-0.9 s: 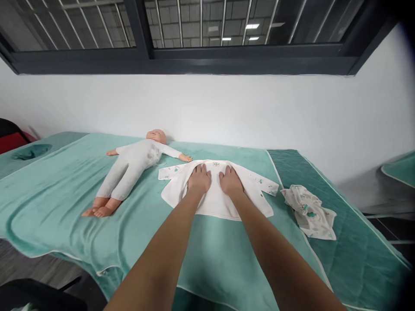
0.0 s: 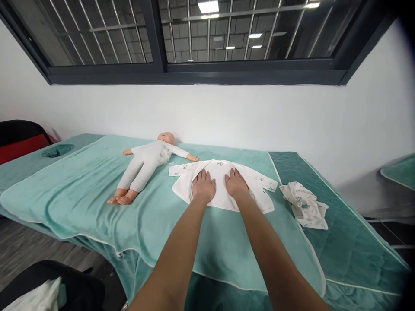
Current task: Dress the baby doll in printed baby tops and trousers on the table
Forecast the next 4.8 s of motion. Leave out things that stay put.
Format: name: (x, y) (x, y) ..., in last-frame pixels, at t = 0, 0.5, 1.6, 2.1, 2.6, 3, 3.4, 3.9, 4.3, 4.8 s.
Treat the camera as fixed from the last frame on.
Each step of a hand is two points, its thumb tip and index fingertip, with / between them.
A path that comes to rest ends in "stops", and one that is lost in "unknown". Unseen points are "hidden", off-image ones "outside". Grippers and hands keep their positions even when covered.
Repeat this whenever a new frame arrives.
baby doll with white cloth body: (150, 158) (150, 158) (150, 158) (150, 158) (150, 158) (150, 158) (150, 158) (162, 158) (217, 167) (225, 174)

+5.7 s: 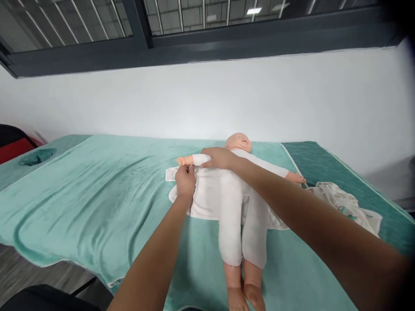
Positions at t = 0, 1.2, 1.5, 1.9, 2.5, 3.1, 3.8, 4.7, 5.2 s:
baby doll with white cloth body: (241, 188) (240, 187) (239, 185) (242, 179) (240, 176) (230, 176) (234, 180) (232, 165) (228, 162)
printed long-sleeved baby top: (211, 192) (209, 192) (209, 189) (210, 189) (207, 187) (202, 180) (214, 175) (216, 170) (253, 194)
left hand: (192, 167)/(193, 170) (201, 169)/(201, 171) (193, 167)/(190, 168) (197, 169)/(196, 170) (201, 170)/(200, 170) (217, 148)/(215, 153) (225, 196)/(228, 193) (274, 166)/(273, 162) (257, 163)/(261, 158)
right hand: (202, 166)/(202, 159) (203, 166)/(208, 162) (225, 154)/(225, 149) (266, 166)/(265, 165) (260, 166)/(260, 159) (246, 169)/(245, 157) (246, 170)/(245, 160) (277, 167)/(279, 181) (261, 174)/(265, 178)

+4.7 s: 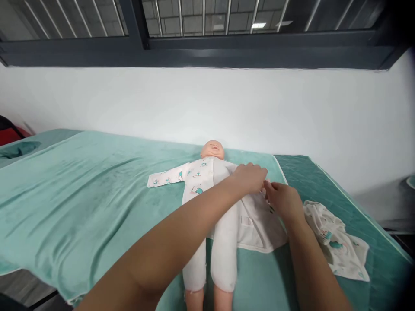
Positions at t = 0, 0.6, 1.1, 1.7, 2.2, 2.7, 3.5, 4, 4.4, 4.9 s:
baby doll with white cloth body: (219, 177) (213, 174) (210, 177) (210, 179) (203, 206) (203, 206) (203, 206) (203, 206) (204, 221) (210, 198)
printed long-sleeved baby top: (204, 180) (240, 208) (243, 205) (243, 204) (220, 190) (205, 191) (208, 191) (212, 194) (213, 193) (218, 180)
left hand: (262, 181)/(262, 177) (245, 176)/(250, 171) (238, 179)/(242, 178) (245, 180)/(247, 170) (215, 159)/(222, 159) (177, 205)/(182, 201) (179, 229)/(182, 222) (167, 227)/(172, 218) (188, 181)/(195, 179) (185, 164)/(188, 163)
right hand: (265, 182)/(267, 197) (249, 188)/(253, 193) (285, 177)/(279, 181) (260, 188)/(250, 176) (245, 195)/(241, 185) (217, 220)/(217, 192) (238, 217)/(231, 205) (263, 213)/(256, 205) (236, 183)/(228, 180) (245, 168)/(238, 165)

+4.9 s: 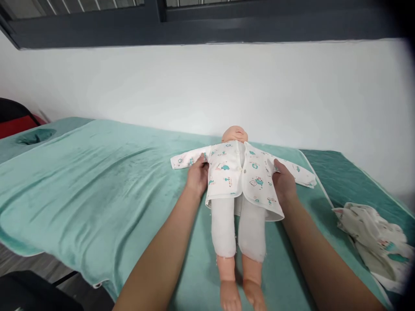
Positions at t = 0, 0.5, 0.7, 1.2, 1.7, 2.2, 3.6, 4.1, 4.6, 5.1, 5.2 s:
printed long-sleeved baby top: (240, 173) (240, 173) (241, 173) (243, 176) (247, 180) (277, 183) hidden hidden hidden hidden hidden
printed baby trousers: (376, 244) (376, 244) (376, 244) (376, 244) (376, 244) (376, 244) (363, 241) hidden hidden outside outside
left hand: (205, 154)/(208, 153) (179, 163)/(170, 156) (190, 180)/(186, 168) (210, 207)/(210, 194) (211, 202)/(213, 192) (197, 177)/(200, 187) (246, 258)/(255, 240) unknown
right hand: (275, 160)/(265, 158) (319, 191)/(320, 185) (290, 210)/(308, 193) (273, 216)/(276, 198) (280, 215)/(280, 199) (297, 193)/(291, 201) (412, 276)/(390, 251) unknown

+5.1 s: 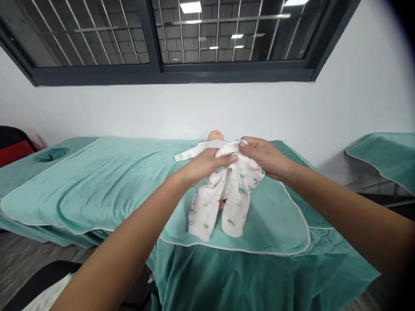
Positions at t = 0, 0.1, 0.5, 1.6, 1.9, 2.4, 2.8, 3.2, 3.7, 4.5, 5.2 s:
printed baby trousers: (227, 183) (220, 184) (227, 181) (235, 180) (230, 172) (221, 182) (225, 205) (224, 211) (223, 204) (218, 186) (220, 177)
left hand: (236, 158)/(237, 160) (225, 149)/(228, 149) (237, 164)/(238, 161) (235, 168)/(240, 166) (223, 143)/(229, 142) (231, 160)/(233, 163) (233, 186)/(229, 190) (233, 195)/(229, 200) (237, 198)/(240, 192) (225, 170)/(223, 168) (223, 161)/(223, 163)
right hand: (238, 148)/(239, 157) (230, 171)/(229, 173) (238, 143)/(230, 147) (242, 141)/(232, 146) (237, 150)/(224, 157) (236, 146)/(228, 150) (234, 192)/(229, 189) (235, 199)/(230, 193) (242, 187)/(240, 183) (240, 173)/(240, 169) (228, 157)/(227, 159)

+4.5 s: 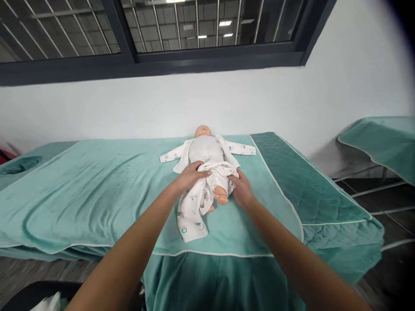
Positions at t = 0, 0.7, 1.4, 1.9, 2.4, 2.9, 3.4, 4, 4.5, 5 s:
printed baby trousers: (203, 192) (205, 184) (202, 184) (200, 191) (205, 180) (207, 178) (206, 179) stops
left hand: (210, 173)/(209, 170) (207, 163)/(209, 164) (197, 169)/(199, 166) (195, 170)/(191, 170) (192, 165)/(198, 163) (199, 173)/(200, 165) (194, 170)/(195, 162) (190, 170)/(194, 166) (195, 173)/(196, 166) (193, 173)/(195, 168)
right hand: (227, 174)/(227, 169) (213, 157)/(213, 159) (197, 165)/(202, 172) (195, 178)/(193, 178) (202, 157)/(198, 159) (205, 155)/(199, 158) (204, 155)/(198, 158) (204, 159)/(199, 163) (202, 160)/(197, 163) (202, 170)/(195, 168)

